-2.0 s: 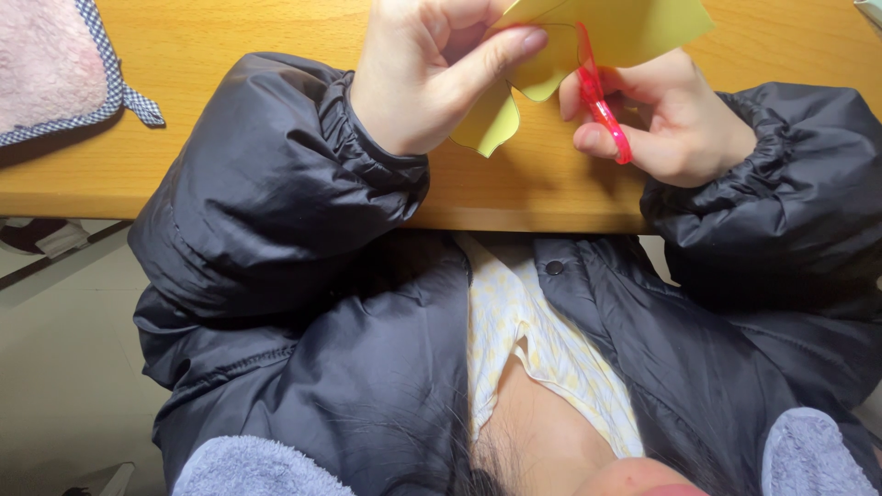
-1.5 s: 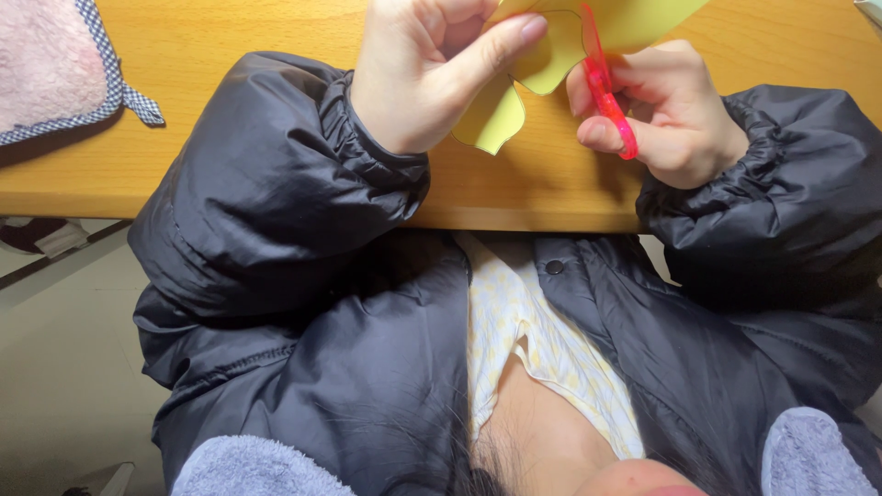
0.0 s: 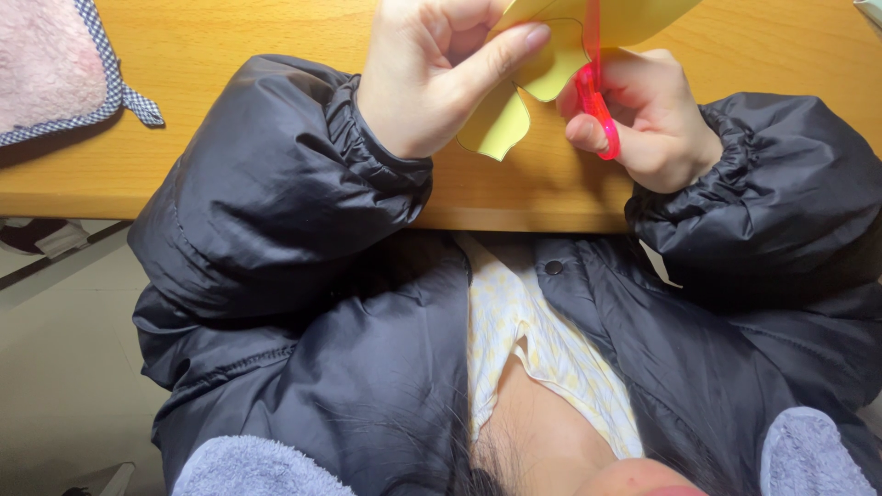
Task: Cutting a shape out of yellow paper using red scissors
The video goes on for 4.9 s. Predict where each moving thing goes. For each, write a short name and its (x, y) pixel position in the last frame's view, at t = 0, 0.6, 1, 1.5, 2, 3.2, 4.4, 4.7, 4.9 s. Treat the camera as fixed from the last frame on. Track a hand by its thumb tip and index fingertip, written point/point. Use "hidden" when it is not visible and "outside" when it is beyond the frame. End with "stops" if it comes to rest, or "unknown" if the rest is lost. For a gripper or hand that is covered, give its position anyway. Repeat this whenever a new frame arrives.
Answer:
yellow paper sheet: (560, 45) (560, 47) (560, 48) (560, 58) (552, 25) (536, 11) (543, 25) stops
red scissors: (593, 85) (593, 84) (594, 85) (595, 88) (616, 75) (594, 78) (584, 84) stops
left hand: (543, 37)/(509, 67) (543, 44)/(557, 36) (543, 53)/(533, 68) (543, 57)/(546, 68) (592, 77)/(559, 71) (553, 23)/(488, 68) (546, 48)/(516, 13) (548, 47)/(515, 22) (549, 51)/(525, 17)
right hand: (570, 124)/(573, 118) (574, 122)/(569, 110) (577, 134)/(571, 112) (576, 136)/(561, 111) (589, 109)/(567, 62) (570, 118)/(572, 118) (564, 128)/(568, 124) stops

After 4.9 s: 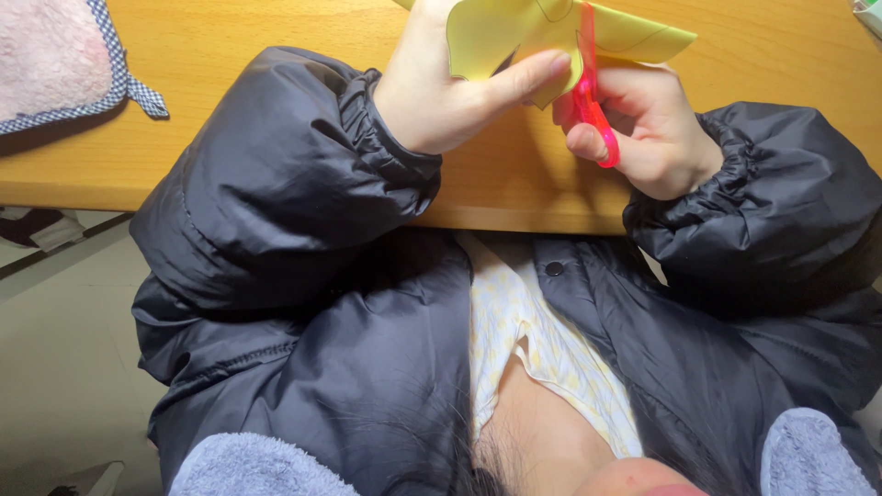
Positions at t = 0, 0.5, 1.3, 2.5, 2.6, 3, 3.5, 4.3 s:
yellow paper sheet: (555, 30) (554, 30) (555, 33) (579, 56) (583, 57) (586, 64) (576, 66) (573, 73)
red scissors: (588, 90) (590, 86) (589, 85) (610, 123) (615, 126) (607, 141) (607, 142) (581, 60)
left hand: (561, 54)/(537, 20) (560, 53)/(538, 21) (564, 60)/(548, 24) (558, 57)/(551, 70) (560, 55)/(553, 71) (565, 67)/(542, 95) (558, 53)/(513, 93) (553, 69)/(517, 91)
right hand: (571, 134)/(567, 126) (567, 129)/(578, 130) (567, 128)/(574, 125) (579, 134)/(588, 130) (581, 137)/(590, 135) (569, 134)/(560, 114) (570, 140)/(585, 138) (556, 154)/(566, 147)

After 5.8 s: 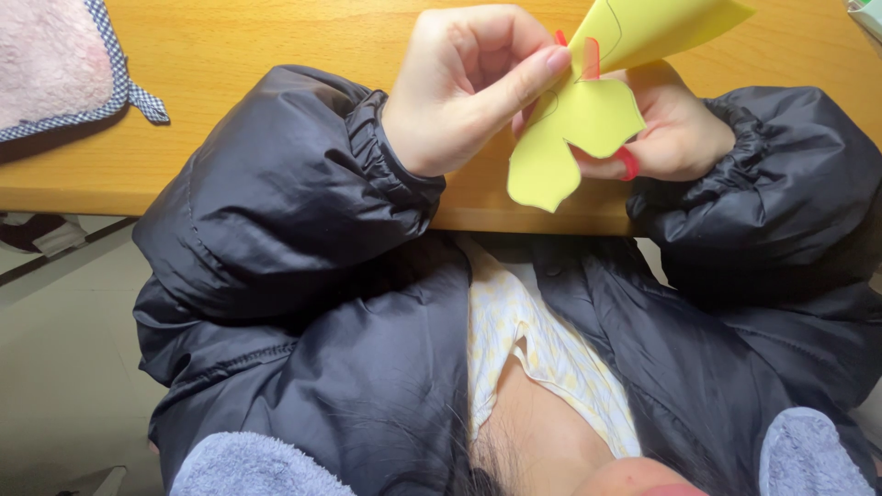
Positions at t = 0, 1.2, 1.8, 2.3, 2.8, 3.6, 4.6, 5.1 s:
yellow paper sheet: (582, 85) (597, 70) (597, 70) (596, 78) (592, 83) (590, 83) (563, 90) (560, 92)
red scissors: (591, 65) (602, 12) (596, 19) (596, 29) (596, 43) (593, 48) (586, 77) (592, 95)
left hand: (563, 58)/(556, 79) (569, 59)/(545, 91) (566, 60)/(538, 92) (567, 64)/(542, 96) (568, 73)/(560, 101) (565, 55)/(544, 87) (554, 53)/(540, 86) (552, 67)/(540, 100)
right hand: (563, 166)/(538, 135) (551, 132)/(567, 84) (543, 129)/(563, 97) (543, 130)/(552, 80) (572, 140)/(568, 126) (561, 141)/(568, 111) (557, 137)/(562, 135) (587, 156)/(566, 113)

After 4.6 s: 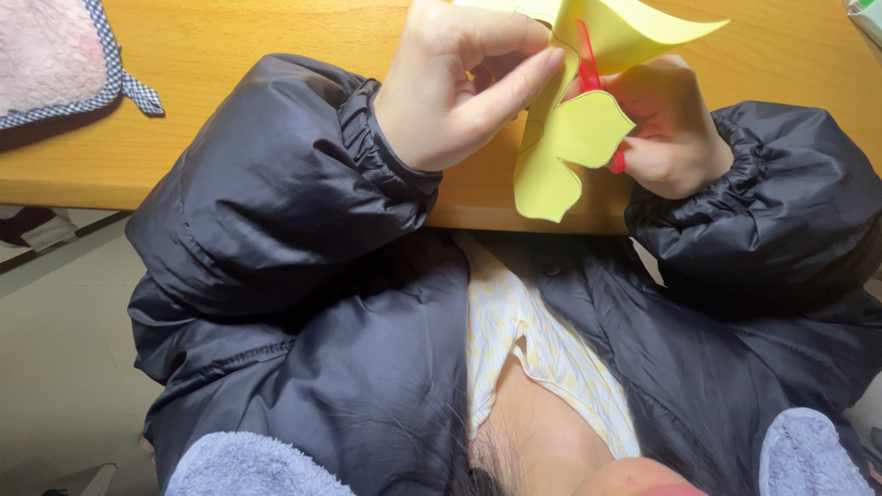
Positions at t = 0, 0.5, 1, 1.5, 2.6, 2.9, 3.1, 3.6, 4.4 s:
yellow paper sheet: (568, 90) (565, 92) (554, 97) (553, 98) (561, 84) (564, 82) (561, 83) (552, 83) (548, 83)
red scissors: (590, 77) (595, 96) (590, 102) (591, 107) (595, 90) stops
left hand: (560, 52)/(544, 85) (558, 66)/(544, 100) (554, 72)/(547, 103) (554, 76)/(539, 111) (555, 49)/(548, 89) (556, 45)/(544, 88) (555, 43)/(540, 90) (554, 34)/(541, 75) (551, 35)/(524, 76)
right hand: (559, 138)/(564, 136) (589, 157)/(568, 113) (587, 163)/(559, 114) (586, 157)/(565, 117) (578, 144)/(557, 113) (574, 141)/(563, 112) (574, 140)/(564, 108) (575, 130)/(563, 90) (578, 128)/(576, 107)

